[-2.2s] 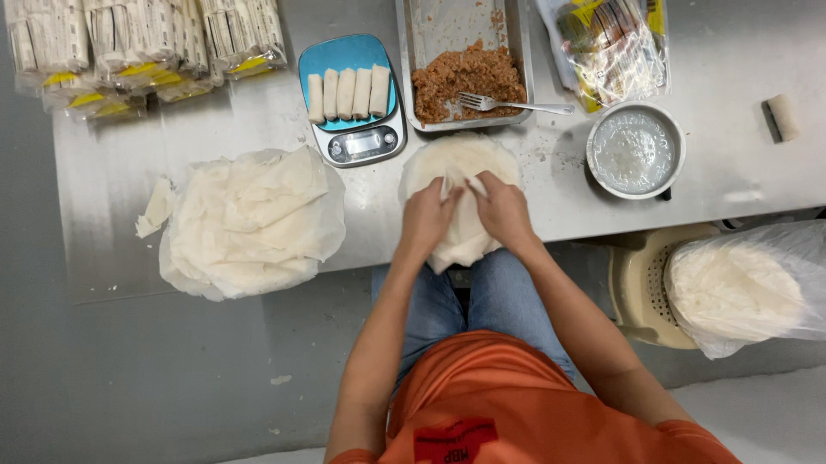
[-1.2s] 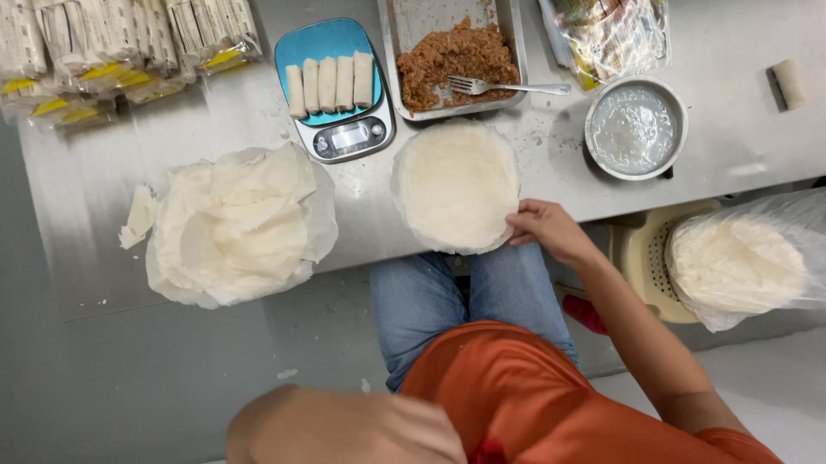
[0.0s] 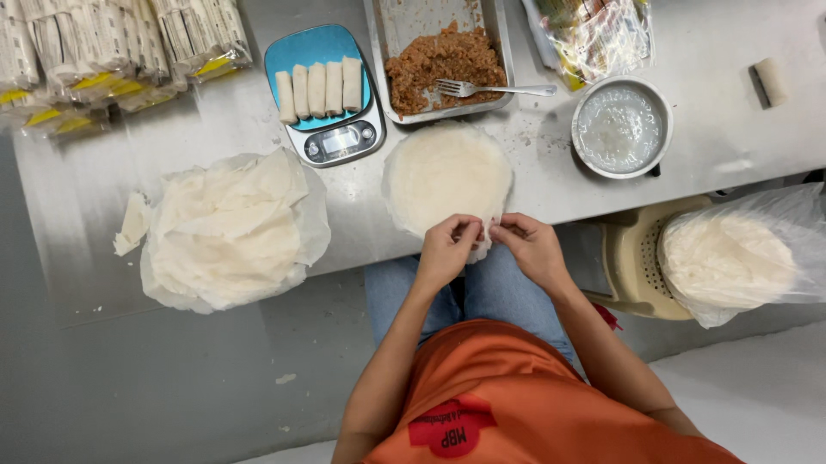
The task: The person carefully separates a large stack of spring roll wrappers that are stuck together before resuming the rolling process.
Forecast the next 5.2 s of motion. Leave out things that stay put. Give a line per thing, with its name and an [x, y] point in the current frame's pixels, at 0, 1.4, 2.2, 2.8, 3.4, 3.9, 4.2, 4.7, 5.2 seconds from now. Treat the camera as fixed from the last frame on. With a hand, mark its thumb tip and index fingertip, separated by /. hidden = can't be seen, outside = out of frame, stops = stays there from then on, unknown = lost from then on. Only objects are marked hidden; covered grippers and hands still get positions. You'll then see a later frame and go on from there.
stack of round spring roll wrappers: [447, 179] [447, 179] [447, 179] [447, 179] [447, 179] [447, 179] [429, 189] [426, 183] [460, 194]
thin spring roll wrapper: hidden [479, 206] [468, 216] [464, 231] [388, 212] [279, 216] [243, 221] stops
left hand: [482, 233]/[485, 231] [482, 214]/[480, 210] [437, 208]/[424, 193] [448, 204]/[442, 207] [340, 198]/[351, 201] [274, 230]/[261, 223] [474, 241]/[465, 222] [468, 215]/[467, 212] [400, 205]/[400, 201]
right hand: [493, 238]/[493, 224] [498, 227]/[496, 229] [507, 214]/[510, 202] [490, 205]/[480, 183] [588, 158]/[571, 162] [483, 200]/[496, 173] [483, 192]/[488, 177] [487, 213]/[484, 201] [516, 205]/[522, 191]

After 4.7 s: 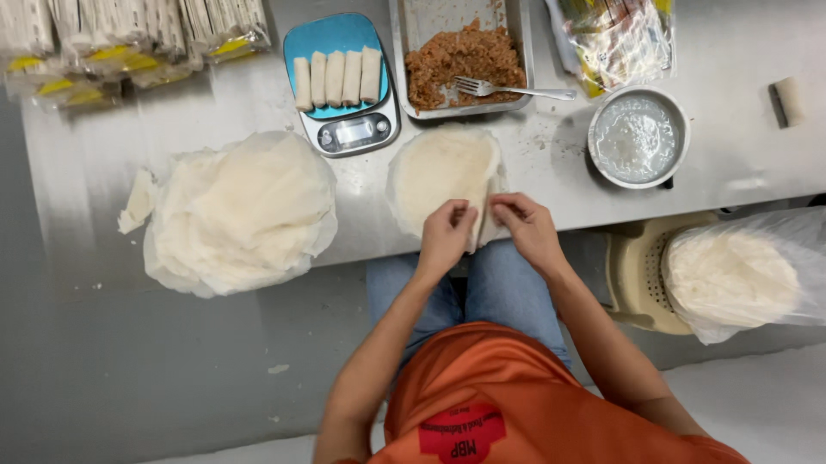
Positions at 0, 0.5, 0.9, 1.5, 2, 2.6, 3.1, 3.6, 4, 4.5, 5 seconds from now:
stack of round spring roll wrappers: [444, 180] [477, 194] [471, 223] [463, 206] [471, 226] [454, 249] [238, 253] [480, 181] [472, 175] [469, 175] [473, 184]
translucent spring roll wrapper: hidden hidden hidden hidden [521, 208] [508, 225] [485, 184] [541, 155] stops
left hand: [475, 217]/[474, 215] [408, 203]/[408, 199] [447, 191]/[444, 183] [447, 196]/[439, 187] [444, 222]/[440, 216] [431, 218]/[433, 199] [158, 232]/[196, 209] [449, 208]/[435, 191] [496, 228]/[489, 216] [491, 222]/[494, 219] [476, 211]/[469, 219]
right hand: [495, 216]/[492, 204] [524, 210]/[530, 196] [481, 198]/[478, 194] [497, 188]/[498, 189] [495, 202]/[481, 194] [481, 190]/[471, 180] [494, 158]/[503, 158] [537, 194]/[515, 199] [508, 217]/[501, 213] [501, 224]/[504, 209] [503, 214]/[504, 213]

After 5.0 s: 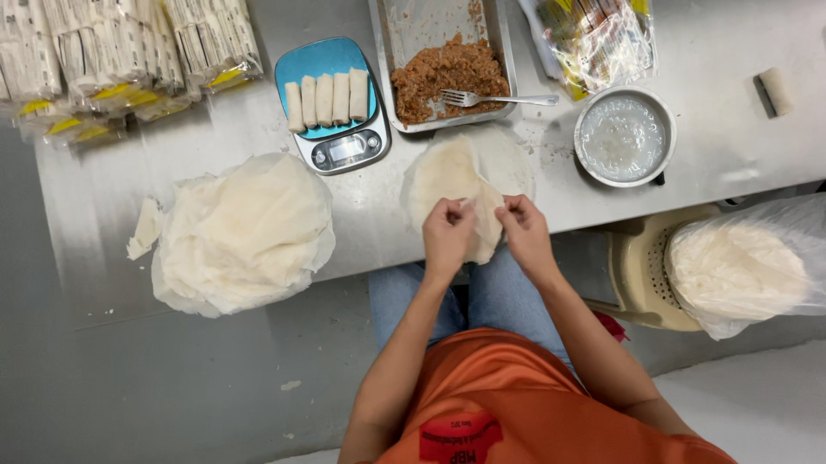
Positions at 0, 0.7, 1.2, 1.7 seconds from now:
stack of round spring roll wrappers: [458, 191] [459, 223] [465, 225] [479, 246]
thin spring roll wrapper: hidden hidden [450, 170] [403, 228]
left hand: [471, 216]/[465, 224] [440, 214]/[432, 198] [421, 194]/[415, 193] [377, 233]/[389, 198]
right hand: [498, 218]/[500, 216] [488, 218]/[475, 194] [482, 190]/[478, 196] [473, 227]/[473, 229]

